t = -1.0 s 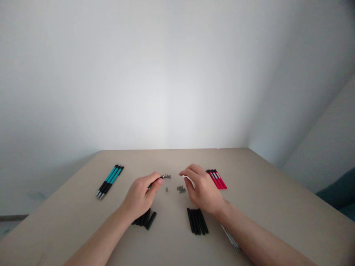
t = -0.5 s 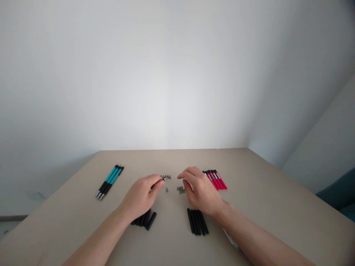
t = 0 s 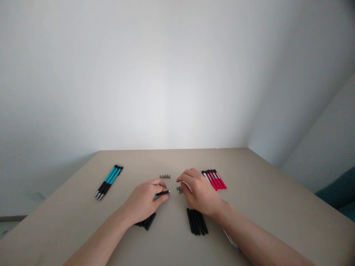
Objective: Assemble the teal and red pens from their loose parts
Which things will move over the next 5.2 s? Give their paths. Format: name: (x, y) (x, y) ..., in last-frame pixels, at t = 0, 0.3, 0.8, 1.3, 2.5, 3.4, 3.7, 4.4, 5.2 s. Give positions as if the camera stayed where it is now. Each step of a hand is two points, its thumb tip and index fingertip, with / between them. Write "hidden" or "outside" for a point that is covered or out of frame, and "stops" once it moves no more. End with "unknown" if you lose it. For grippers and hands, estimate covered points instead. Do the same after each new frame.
teal pen barrel: (155, 196) (156, 196) (154, 192) (151, 188) (150, 186) (153, 191) stops
black rubber grip sleeve: (151, 221) (151, 221) (151, 221) (151, 221) (162, 232) (174, 183) (173, 184) (170, 188) (167, 188)
left hand: (167, 195)/(169, 199) (167, 197)/(168, 201) (168, 192)/(165, 196) (163, 184)/(157, 193) (162, 180)/(156, 190) (165, 191)/(159, 198) (166, 193)/(161, 199) (171, 195)/(169, 195) (168, 194)/(170, 193)
right hand: (183, 183)/(176, 184) (183, 184)/(177, 185) (186, 182)/(180, 184) (183, 193)/(178, 193) (166, 235)/(163, 233) (178, 186)/(175, 182) (177, 188)/(174, 184) (172, 191)/(173, 190) (177, 188)/(172, 189)

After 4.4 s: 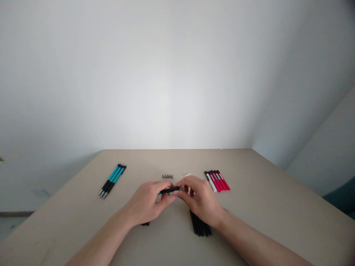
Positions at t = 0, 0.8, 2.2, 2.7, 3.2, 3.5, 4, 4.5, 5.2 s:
teal pen barrel: (158, 193) (159, 192) (158, 194) (158, 194) (158, 194) (158, 195) (165, 193) (169, 188) (170, 193)
black rubber grip sleeve: (174, 189) (170, 188) (168, 190) (168, 190) (169, 191) (171, 190) (177, 189) (181, 184) (179, 194)
left hand: (174, 196)/(173, 196) (172, 195)/(173, 194) (170, 193)/(171, 197) (170, 193)/(170, 198) (170, 194)/(170, 199) (171, 193)/(173, 200) (174, 192)/(174, 200) (169, 190)/(164, 199) (166, 192)/(165, 200)
right hand: (175, 192)/(176, 191) (180, 189)/(175, 190) (177, 192)/(174, 191) (177, 193)/(174, 192) (177, 194)/(174, 193) (176, 195)/(173, 188) (179, 190)/(175, 190) (185, 184)/(184, 188) (180, 193)/(184, 204)

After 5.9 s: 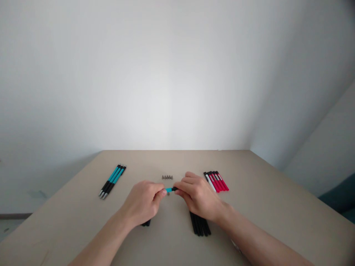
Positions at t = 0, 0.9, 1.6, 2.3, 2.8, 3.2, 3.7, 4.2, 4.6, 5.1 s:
black rubber grip sleeve: (176, 188) (176, 189) (177, 189) (185, 178) (186, 178) (183, 181) (182, 182) (180, 183) (179, 184) (179, 187)
left hand: (164, 190)/(157, 203) (170, 192)/(169, 200) (172, 192)/(173, 195) (165, 190)/(173, 183) (165, 189)/(173, 183) (165, 189)/(173, 183) (165, 189)/(173, 184) (166, 190)/(173, 186) (167, 191)/(168, 199) (168, 193)/(166, 202)
right hand: (177, 191)/(174, 193) (176, 189)/(182, 198) (177, 190)/(178, 193) (186, 179)/(182, 181) (192, 176)/(188, 176) (189, 180)/(184, 179) (186, 181)/(184, 181) (184, 182)/(183, 181) (183, 184)/(181, 182) (185, 187)/(181, 186)

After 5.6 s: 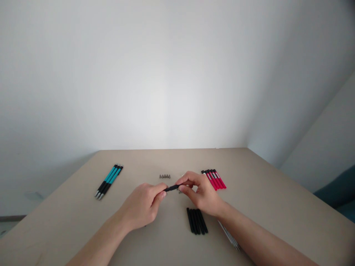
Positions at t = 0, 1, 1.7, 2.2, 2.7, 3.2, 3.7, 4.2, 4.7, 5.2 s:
left hand: (165, 194)/(163, 202) (168, 192)/(151, 203) (167, 192)/(151, 205) (166, 191)/(152, 205) (168, 189)/(167, 194) (167, 189)/(162, 199) (167, 190)/(161, 200) (167, 190)/(160, 202) (168, 189)/(165, 200) (168, 188)/(162, 201)
right hand: (180, 187)/(177, 186) (178, 191)/(174, 187) (176, 191)/(175, 193) (176, 190)/(175, 193) (176, 189)/(173, 190) (177, 191)/(173, 188) (175, 191)/(173, 193) (175, 193)/(173, 195) (175, 192)/(172, 191) (175, 192)/(171, 192)

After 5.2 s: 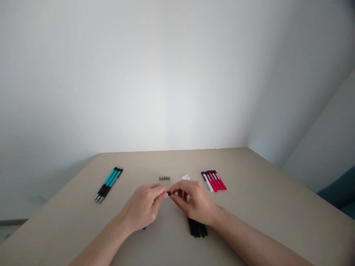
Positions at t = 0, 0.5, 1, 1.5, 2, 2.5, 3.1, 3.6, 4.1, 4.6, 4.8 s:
black rubber grip sleeve: (168, 193) (167, 193) (167, 189) (167, 193) (170, 194) (171, 194) (172, 197) (172, 196) (171, 196) (174, 193) (176, 190)
left hand: (166, 193)/(160, 205) (166, 193)/(162, 205) (163, 193)/(167, 189) (166, 195)/(167, 197) (162, 198)/(164, 202) (166, 197)/(167, 199) (165, 198)/(157, 206) (166, 198)/(155, 206) (166, 196)/(147, 205) (166, 194)/(152, 205) (166, 195)/(152, 205)
right hand: (173, 197)/(169, 196) (172, 199)/(170, 194) (176, 190)/(174, 191) (174, 193)/(173, 194) (171, 200)/(167, 193) (173, 196)/(171, 197) (172, 199)/(182, 205) (173, 198)/(185, 208) (174, 198)/(186, 210) (175, 197)/(169, 197) (178, 194)/(169, 188)

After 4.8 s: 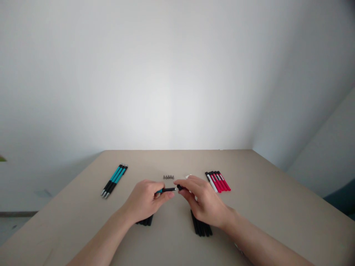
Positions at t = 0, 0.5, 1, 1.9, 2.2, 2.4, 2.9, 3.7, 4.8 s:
teal pen barrel: (159, 191) (159, 191) (159, 191) (177, 207) (177, 205) (177, 205) (175, 206) stops
black rubber grip sleeve: (182, 188) (184, 185) (181, 187) (183, 188) (181, 189) (180, 191) (177, 195) (175, 198) (175, 198)
left hand: (172, 193)/(158, 201) (171, 192)/(160, 201) (172, 192)/(158, 200) (185, 198)/(193, 201) (184, 203)/(189, 205) (184, 207)/(185, 210) (174, 199)/(182, 191) (175, 194)/(180, 201) (176, 194)/(178, 202)
right hand: (184, 192)/(175, 185) (187, 190)/(188, 185) (184, 190)/(182, 185) (183, 193)/(177, 198) (181, 193)/(179, 208) (180, 194)/(178, 209) (176, 202)/(173, 209) (173, 204)/(173, 214) (172, 207)/(174, 214)

